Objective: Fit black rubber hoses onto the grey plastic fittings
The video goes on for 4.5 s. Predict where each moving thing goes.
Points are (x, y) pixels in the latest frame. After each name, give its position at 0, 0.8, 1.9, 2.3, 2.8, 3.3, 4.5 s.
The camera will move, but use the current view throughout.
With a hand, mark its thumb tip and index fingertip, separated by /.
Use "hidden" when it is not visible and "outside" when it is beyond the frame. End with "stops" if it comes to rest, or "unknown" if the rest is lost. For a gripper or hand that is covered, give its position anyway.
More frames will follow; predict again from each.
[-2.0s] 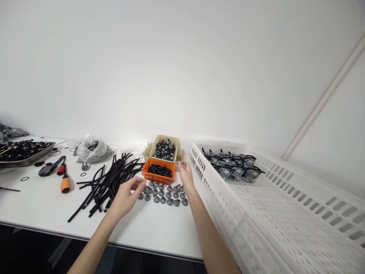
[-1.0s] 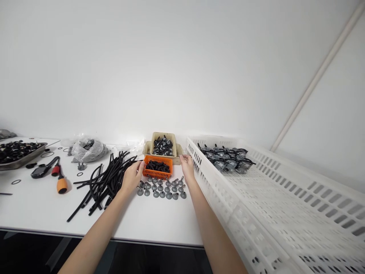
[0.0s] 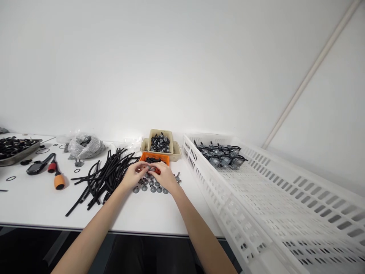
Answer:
grey plastic fitting: (152, 168) (151, 169) (148, 163) (150, 164) (147, 168) (143, 167) (145, 165)
left hand: (149, 168)/(150, 166) (152, 172)/(151, 167) (144, 161)/(148, 169) (150, 168)/(150, 162) (147, 164)/(144, 173) (141, 161)/(140, 172) (144, 162)/(143, 170)
right hand: (151, 170)/(148, 166) (153, 164)/(155, 169) (153, 164)/(152, 164) (153, 165)/(152, 165) (150, 168)/(148, 168) (149, 168)/(148, 168) (151, 166)/(150, 164)

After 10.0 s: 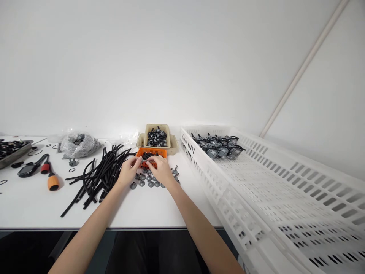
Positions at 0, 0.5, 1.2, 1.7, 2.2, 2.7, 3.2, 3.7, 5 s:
left hand: (142, 158)/(143, 164) (142, 158)/(142, 166) (142, 157)/(142, 166) (145, 161)/(148, 161) (147, 164)/(147, 159) (144, 159)/(145, 159) stops
right hand: (148, 162)/(146, 162) (150, 162)/(147, 163) (148, 162)/(147, 162) (152, 157)/(154, 167) (152, 157)/(154, 171) (149, 159)/(149, 164) (148, 162)/(147, 164) stops

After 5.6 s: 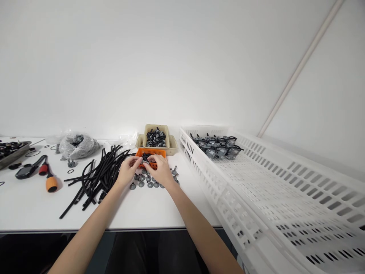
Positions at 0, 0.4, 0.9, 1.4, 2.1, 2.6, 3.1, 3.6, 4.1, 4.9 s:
left hand: (142, 159)/(142, 161) (141, 158)/(142, 161) (143, 159)/(143, 162) (143, 161)/(143, 154) (144, 166)/(142, 158) (143, 164)/(144, 160) (140, 162)/(141, 159) (136, 166)/(140, 163) (138, 167)/(139, 164) (140, 168)/(140, 167)
right hand: (146, 163)/(147, 162) (146, 163)/(146, 162) (148, 162)/(147, 163) (149, 159)/(150, 165) (149, 161)/(148, 164) (147, 164)/(144, 163) (151, 160)/(149, 159) (156, 160)/(152, 160) (156, 160)/(153, 161) (158, 161)/(155, 164)

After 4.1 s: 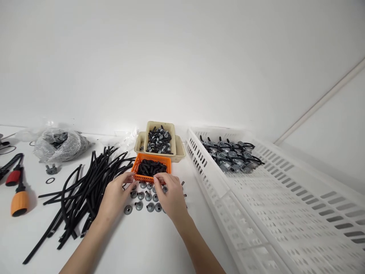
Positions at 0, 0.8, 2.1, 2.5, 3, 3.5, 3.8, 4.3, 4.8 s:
orange plastic basket of short black hoses: (152, 168) (152, 168) (154, 170) (160, 171) stops
left hand: (135, 181)/(136, 175) (136, 182)/(137, 179) (142, 167)/(143, 165) (145, 166)/(147, 166) (149, 174)/(151, 168) (150, 174)/(151, 170) (149, 175)/(149, 169) (146, 171)/(145, 171) (144, 169)/(145, 171)
right hand: (158, 178)/(154, 179) (161, 179)/(157, 181) (164, 178)/(161, 180) (172, 179)/(171, 181) (173, 176)/(173, 178) (173, 176)/(172, 177) (172, 176)/(169, 175) (167, 149)/(165, 149) (166, 149)/(165, 147)

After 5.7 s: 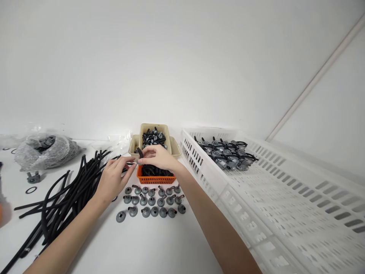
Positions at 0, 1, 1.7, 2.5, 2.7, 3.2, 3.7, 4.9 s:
grey plastic fitting with short black hose: (139, 155) (131, 164) (128, 165) (125, 164) (125, 163) (128, 163) (122, 164) (124, 162)
left hand: (135, 167)/(135, 161) (129, 165)/(132, 166) (128, 156)/(133, 163) (125, 157)/(129, 162) (123, 155)/(126, 165) (125, 162)/(130, 165) (122, 156)/(125, 167) (121, 151)/(123, 159)
right hand: (136, 164)/(139, 159) (128, 161)/(137, 170) (126, 165)/(128, 168) (133, 161)/(130, 165) (129, 166)/(128, 162) (126, 162)/(127, 171) (122, 163)/(124, 168) (152, 148)/(152, 149)

